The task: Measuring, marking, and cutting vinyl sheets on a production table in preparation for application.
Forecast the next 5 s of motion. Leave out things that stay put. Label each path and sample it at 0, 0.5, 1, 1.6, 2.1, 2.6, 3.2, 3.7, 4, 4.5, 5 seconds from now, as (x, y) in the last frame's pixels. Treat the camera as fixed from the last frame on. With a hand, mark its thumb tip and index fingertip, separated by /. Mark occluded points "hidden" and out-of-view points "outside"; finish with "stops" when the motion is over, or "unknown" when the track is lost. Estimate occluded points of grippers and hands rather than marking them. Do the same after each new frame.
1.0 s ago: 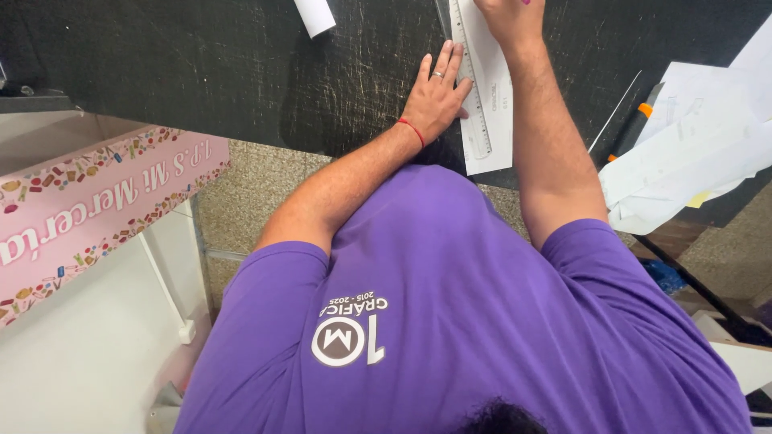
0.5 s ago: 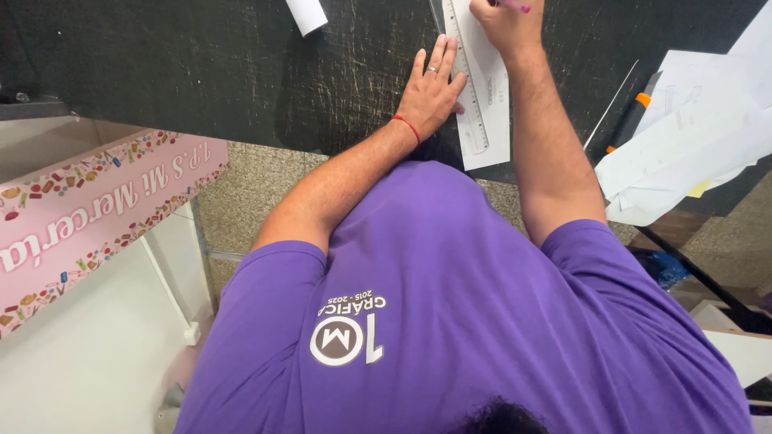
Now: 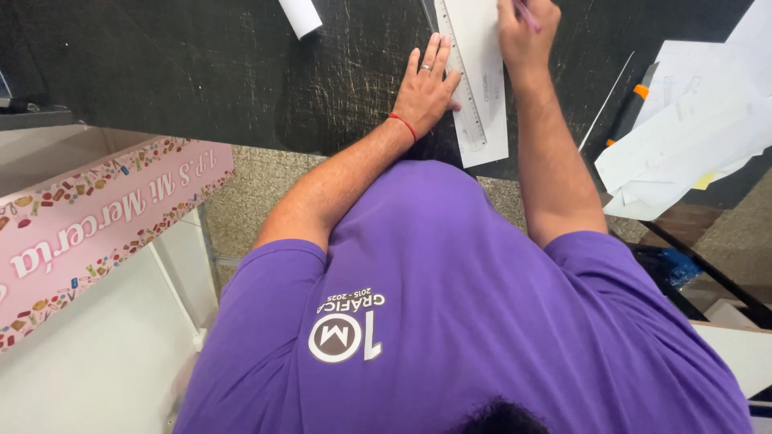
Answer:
clear plastic ruler: (461, 70) (454, 62) (458, 88) (455, 99) (400, 82) (400, 82) (400, 82) (400, 82) (400, 82) (400, 82) hidden
pink craft knife: hidden (520, 90) (508, 141) (543, 170) (564, 173) (564, 173) (564, 173) (564, 173) (564, 173) hidden hidden
white rectangular vinyl sheet: (481, 72) (481, 72) (481, 72) (481, 72) (483, 74) (578, 116) (661, 178) hidden hidden hidden hidden
thin vinyl offcut strip: (606, 101) (606, 101) (606, 101) (606, 101) (574, 110) (594, 248) (571, 299) (563, 222) (448, 218) (287, 329) (249, 368)
left hand: (457, 107)/(448, 79) (453, 97)/(445, 69) (451, 99)/(463, 57) (435, 98)/(425, 83) (460, 176)/(490, 113) (522, 141)/(570, 141) (612, 193)/(645, 153) (559, 272)/(560, 263) (439, 297)/(430, 271) (256, 414)/(249, 403) outside

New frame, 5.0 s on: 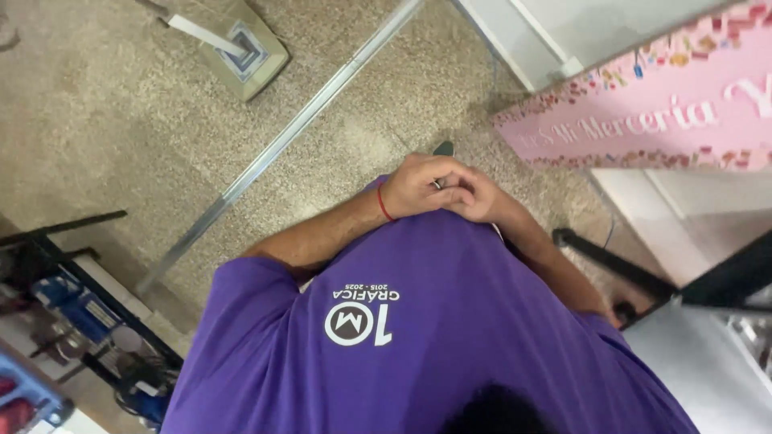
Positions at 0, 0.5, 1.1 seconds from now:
thin vinyl offcut strip: (439, 184) (403, 54) outside
left hand: (470, 200)/(471, 183) (388, 19)/(379, 14) outside
right hand: (437, 202)/(440, 192) (404, 56)/(408, 58) outside

